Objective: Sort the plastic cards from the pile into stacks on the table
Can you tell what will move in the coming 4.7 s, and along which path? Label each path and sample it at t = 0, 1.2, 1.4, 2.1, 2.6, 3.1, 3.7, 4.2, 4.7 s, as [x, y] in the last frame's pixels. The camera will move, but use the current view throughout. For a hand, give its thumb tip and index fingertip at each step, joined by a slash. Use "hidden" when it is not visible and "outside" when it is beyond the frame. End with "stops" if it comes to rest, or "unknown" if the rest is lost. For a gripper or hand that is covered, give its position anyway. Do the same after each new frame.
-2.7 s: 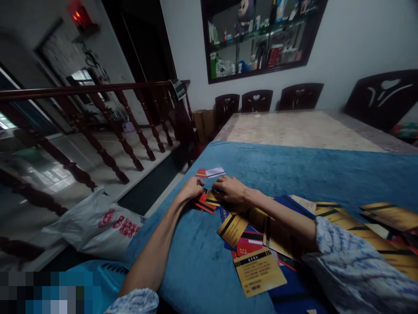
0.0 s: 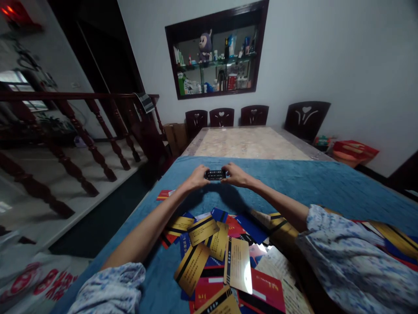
black plastic card: [216, 174] [204, 172] stops
right hand: [222, 182]/[221, 172] [206, 177]/[208, 173] [206, 177]/[208, 173] [207, 177]/[209, 173] [209, 176]/[208, 168] [194, 187]/[191, 178] [187, 200]/[181, 187] [187, 201]/[182, 192] [189, 195]/[184, 195]

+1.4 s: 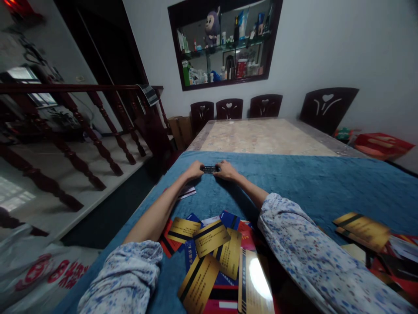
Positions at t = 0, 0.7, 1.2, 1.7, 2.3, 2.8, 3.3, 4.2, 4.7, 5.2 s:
white plastic card: [188, 192] [188, 192] [188, 192] [188, 192] [180, 196] [182, 198] [180, 201] [180, 196] [181, 195] [192, 186]
left hand: [201, 173]/[205, 173] [199, 174]/[205, 172] [196, 175]/[201, 171] [186, 185]/[192, 180] [175, 202]/[178, 196] [176, 203]/[181, 199] [171, 197]/[175, 200] [173, 201]/[178, 187] [174, 200]/[179, 185] [182, 192]/[188, 177]
right hand: [213, 174]/[215, 169] [214, 174]/[216, 169] [216, 173]/[215, 164] [200, 185]/[197, 175] [193, 199]/[186, 185] [193, 200]/[187, 190] [194, 194]/[188, 194] [194, 198]/[186, 188] [193, 199]/[187, 186] [201, 192]/[197, 179]

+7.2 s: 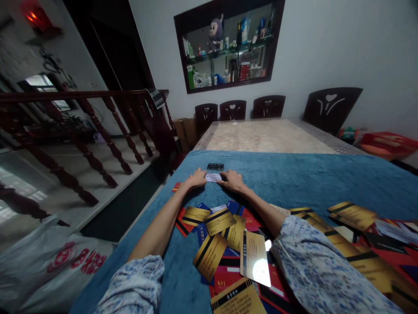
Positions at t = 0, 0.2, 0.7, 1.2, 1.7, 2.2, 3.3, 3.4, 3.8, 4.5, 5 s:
red plastic card: [176, 187] [176, 187] [176, 187] [176, 187] [182, 194] [177, 197] [180, 203] [180, 204] [180, 203] [180, 200] [181, 199]
left hand: [205, 181]/[207, 179] [205, 181]/[207, 179] [198, 179]/[203, 174] [187, 182]/[193, 177] [177, 189]/[183, 184] [175, 195]/[180, 185] [184, 198]/[188, 191] [184, 197]/[189, 191] [183, 193]/[188, 192] [178, 191]/[187, 187] [178, 192]/[187, 183]
right hand: [217, 181]/[220, 178] [217, 181]/[219, 177] [217, 181]/[220, 175] [218, 176]/[218, 170] [200, 185]/[197, 178] [192, 196]/[190, 188] [194, 198]/[193, 193] [194, 198]/[193, 194] [194, 194]/[193, 192] [199, 188]/[194, 185] [200, 189]/[192, 182]

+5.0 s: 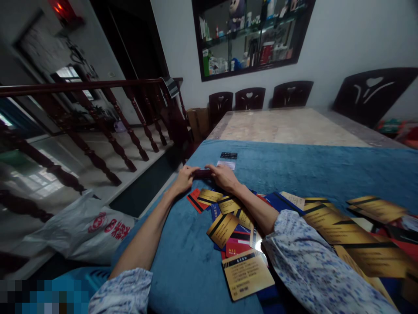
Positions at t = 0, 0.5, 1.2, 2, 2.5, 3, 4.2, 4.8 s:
red plastic card: [202, 173] [203, 170] [220, 163] [245, 157] [249, 157] stops
left hand: [192, 175]/[200, 169] [195, 173]/[200, 163] [212, 171]/[214, 156] [234, 163]/[239, 153] [238, 162]/[242, 155] [239, 160]/[243, 155] [239, 159]/[243, 156] [243, 161]/[248, 156]
right hand: [213, 174]/[205, 167] [213, 175]/[205, 164] [229, 168]/[225, 156] [254, 164]/[252, 153] [256, 162]/[254, 155] [256, 161]/[255, 155] [254, 160]/[253, 156] [258, 160]/[255, 154]

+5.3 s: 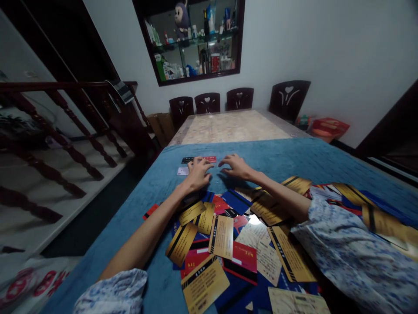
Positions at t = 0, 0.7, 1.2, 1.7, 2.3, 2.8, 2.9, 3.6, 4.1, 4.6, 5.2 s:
blue plastic card: [236, 201] [235, 195] [235, 194] [232, 189] [232, 189] [229, 185] [228, 184] [223, 181] [222, 178] [214, 176] [207, 172]
left hand: [210, 175]/[215, 168] [233, 201]/[231, 201] [248, 209]/[237, 204] [240, 200]/[233, 195] [230, 198]/[230, 194] [222, 186]/[224, 193] [220, 184]/[221, 191] [214, 186]/[219, 176] [212, 182]/[217, 172] [206, 183]/[208, 168] [200, 180]/[202, 167]
right hand: [222, 170]/[218, 167] [234, 189]/[226, 193] [233, 190]/[226, 191] [235, 184]/[229, 182] [245, 183]/[230, 182] [236, 183]/[231, 183] [236, 181]/[232, 183] [236, 181]/[226, 173] [235, 183]/[223, 170] [224, 182]/[220, 170] [214, 180]/[214, 171]

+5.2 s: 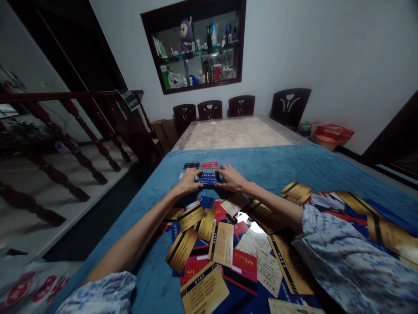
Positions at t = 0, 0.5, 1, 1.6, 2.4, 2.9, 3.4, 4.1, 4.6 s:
right hand: [215, 186]/[216, 177] [215, 182]/[216, 174] [214, 181]/[215, 174] [214, 180]/[215, 175] [215, 179]/[215, 174] [215, 179]/[215, 175] [214, 179]/[216, 176] [189, 190]/[186, 186] [160, 225]/[159, 216]

